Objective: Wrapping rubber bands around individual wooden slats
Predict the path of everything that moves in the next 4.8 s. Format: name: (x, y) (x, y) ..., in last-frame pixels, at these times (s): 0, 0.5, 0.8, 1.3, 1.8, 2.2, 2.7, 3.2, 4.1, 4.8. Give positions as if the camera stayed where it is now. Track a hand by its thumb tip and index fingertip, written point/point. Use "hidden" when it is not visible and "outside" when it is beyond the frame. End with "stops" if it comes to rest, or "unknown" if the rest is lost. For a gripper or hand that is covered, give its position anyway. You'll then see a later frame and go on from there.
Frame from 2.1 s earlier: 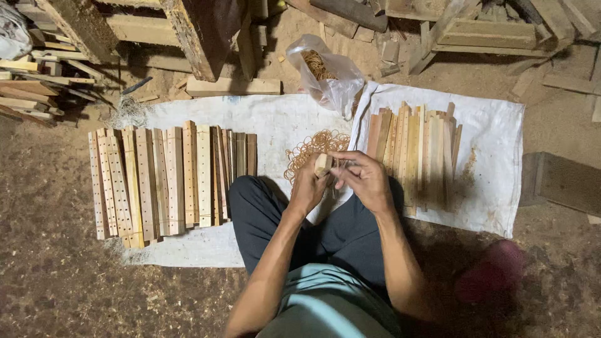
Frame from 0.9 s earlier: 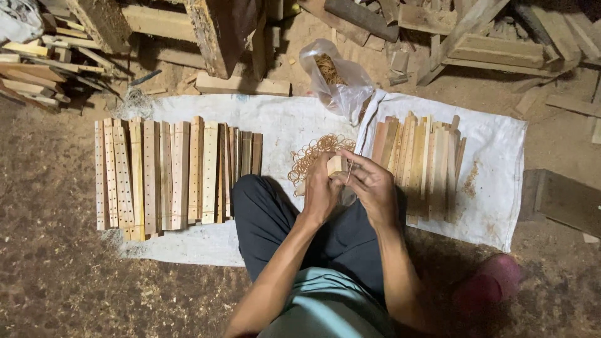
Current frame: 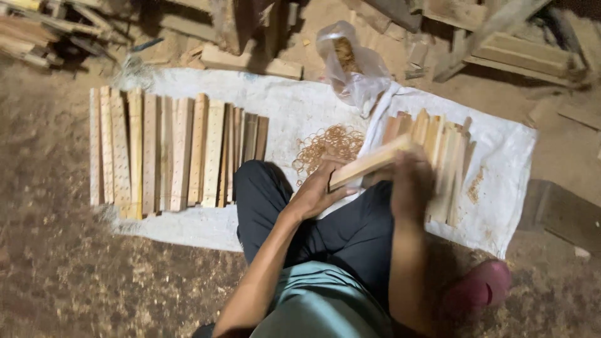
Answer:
tan drilled wooden slat bundle: (370, 162) (268, 134) (215, 147) (187, 139) (189, 159) stops
pinkish drilled wooden slat bundle: hidden hidden hidden hidden hidden hidden (386, 142) (386, 145) (367, 134) (361, 154)
left hand: (352, 192)/(345, 171) (251, 188)/(243, 174) (209, 194)/(191, 182) (182, 185)/(169, 172) (203, 172)/(192, 160) (300, 178)/(298, 167) (353, 190)/(353, 169) (353, 187)/(353, 178) (368, 181)/(359, 162) (349, 197)/(350, 195)
right hand: (402, 152)/(391, 150) (249, 162)/(254, 150) (196, 162)/(210, 159) (177, 172)/(188, 154) (214, 161)/(220, 151) (310, 163)/(312, 156) (375, 161)/(382, 158) (392, 161)/(398, 158) (355, 161)/(356, 152) (412, 194)/(420, 190)

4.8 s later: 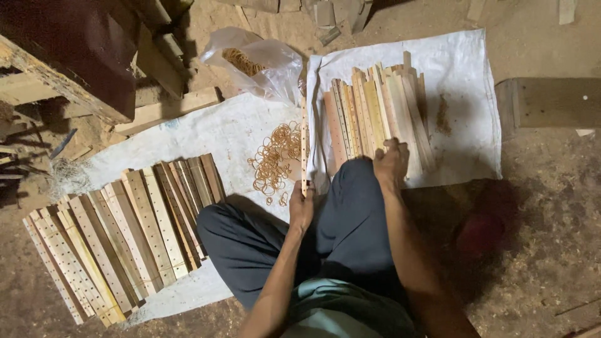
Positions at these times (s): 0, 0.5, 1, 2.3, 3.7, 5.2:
pinkish drilled wooden slat bundle: (304, 139) (304, 139) (310, 137) (323, 120) (310, 190) (296, 213)
left hand: (311, 187)/(313, 185) (312, 182)/(313, 182) (317, 180)/(319, 179) (331, 157)/(332, 162) (311, 224)/(308, 209) (314, 221)/(309, 212)
right hand: (379, 152)/(385, 145) (378, 161)/(388, 142) (370, 153)/(362, 152) (348, 148)/(370, 126) (309, 218)/(313, 205) (287, 202)/(286, 182)

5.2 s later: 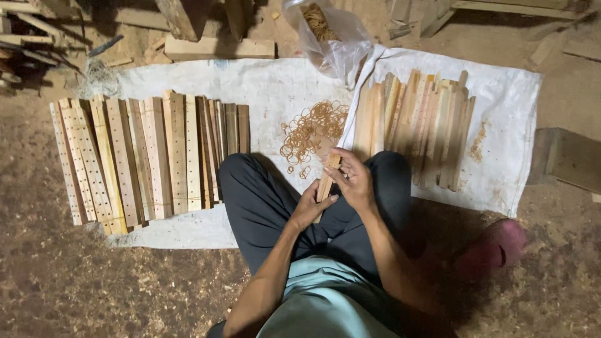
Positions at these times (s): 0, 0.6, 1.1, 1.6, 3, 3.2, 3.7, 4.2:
pinkish drilled wooden slat bundle: (326, 185) (297, 176) (288, 168) (290, 171) (312, 146) (332, 151) (319, 183) (332, 159)
thin orange rubber band: hidden hidden hidden (309, 133) (322, 130) (336, 137) (340, 168) (341, 173)
left hand: (336, 198)/(332, 189) (308, 160)/(306, 165) (290, 144)/(289, 155) (296, 149)/(290, 158) (325, 153)/(320, 154) (343, 160)/(338, 154) (348, 174)/(343, 158) (348, 165)/(343, 161)
right hand: (325, 170)/(331, 150) (285, 155)/(283, 138) (312, 144)/(312, 141) (307, 141)/(311, 142) (322, 132)/(324, 126) (342, 141)/(343, 137) (343, 175)/(339, 172) (341, 187)/(348, 189)

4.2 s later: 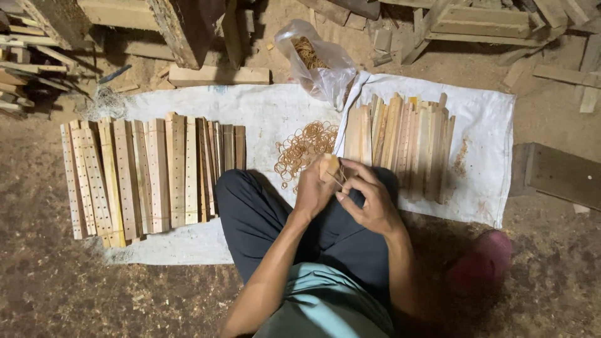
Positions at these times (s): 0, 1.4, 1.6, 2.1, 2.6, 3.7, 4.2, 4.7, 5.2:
pinkish drilled wooden slat bundle: (329, 168) (307, 170) (301, 163) (335, 158) (310, 174) (307, 176) (309, 178) (317, 167) (320, 175)
thin orange rubber band: hidden hidden hidden hidden hidden hidden (313, 141) (324, 153) (346, 167)
left hand: (344, 174)/(339, 170) (310, 129)/(308, 145) (265, 129)/(268, 135) (323, 180)/(313, 177) (318, 180)/(318, 168) (312, 181)/(314, 167) (312, 183)/(316, 170) (324, 173)/(319, 153) (337, 175)/(336, 146)
right hand: (337, 194)/(343, 195) (326, 194)/(328, 167) (337, 193)/(339, 175) (337, 161)/(348, 146) (319, 157)/(318, 149) (309, 154)/(312, 153) (311, 141)/(317, 139) (330, 152)/(327, 142) (352, 160)/(342, 154)

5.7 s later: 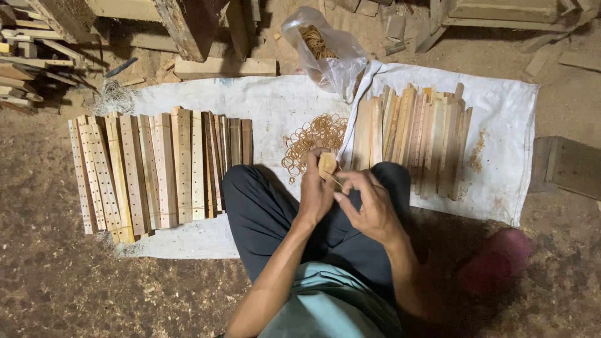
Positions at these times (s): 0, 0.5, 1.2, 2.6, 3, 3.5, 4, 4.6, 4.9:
pinkish drilled wooden slat bundle: (328, 166) (313, 161) (330, 184) (339, 163) (306, 160) (206, 165) (155, 154) (160, 171) (160, 171)
left hand: (334, 174)/(329, 151) (334, 159)/(323, 149) (342, 188)/(336, 175) (320, 195)/(318, 181) (283, 202)/(280, 193) (190, 210)/(181, 200) (152, 188)/(138, 179) (195, 170)/(191, 162) (268, 169)/(268, 161)
right hand: (338, 194)/(338, 175) (372, 185)/(366, 157) (323, 195)/(332, 167) (324, 158)/(334, 167) (280, 163)/(290, 163) (183, 174)/(197, 167) (147, 167)/(156, 153) (206, 155)/(209, 150) (276, 154)/(275, 151)

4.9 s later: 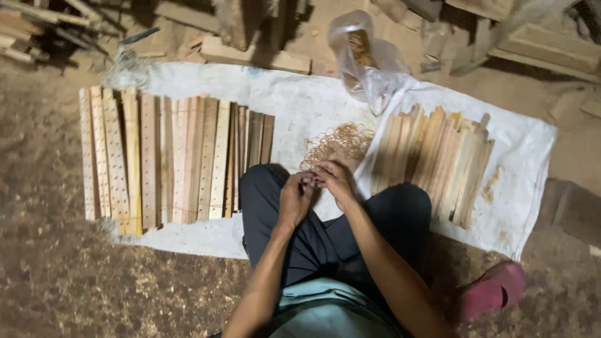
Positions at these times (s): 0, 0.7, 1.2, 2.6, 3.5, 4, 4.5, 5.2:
pale drilled wooden slat bundle: hidden (470, 174) (470, 174) (473, 182) (343, 197) (327, 197) (318, 187) (377, 202)
left hand: (312, 185)/(313, 177) (404, 195)/(405, 192) (471, 196)/(467, 192) (475, 202)/(466, 203) (349, 214)/(346, 210) (332, 216)/(328, 207) (342, 202)/(335, 188) (377, 223)/(359, 197)
right hand: (317, 168)/(315, 164) (415, 170)/(415, 166) (470, 198)/(475, 195) (468, 218)/(489, 211) (350, 238)/(354, 221) (336, 245)/(339, 223) (367, 224)/(373, 211) (388, 203)/(398, 189)

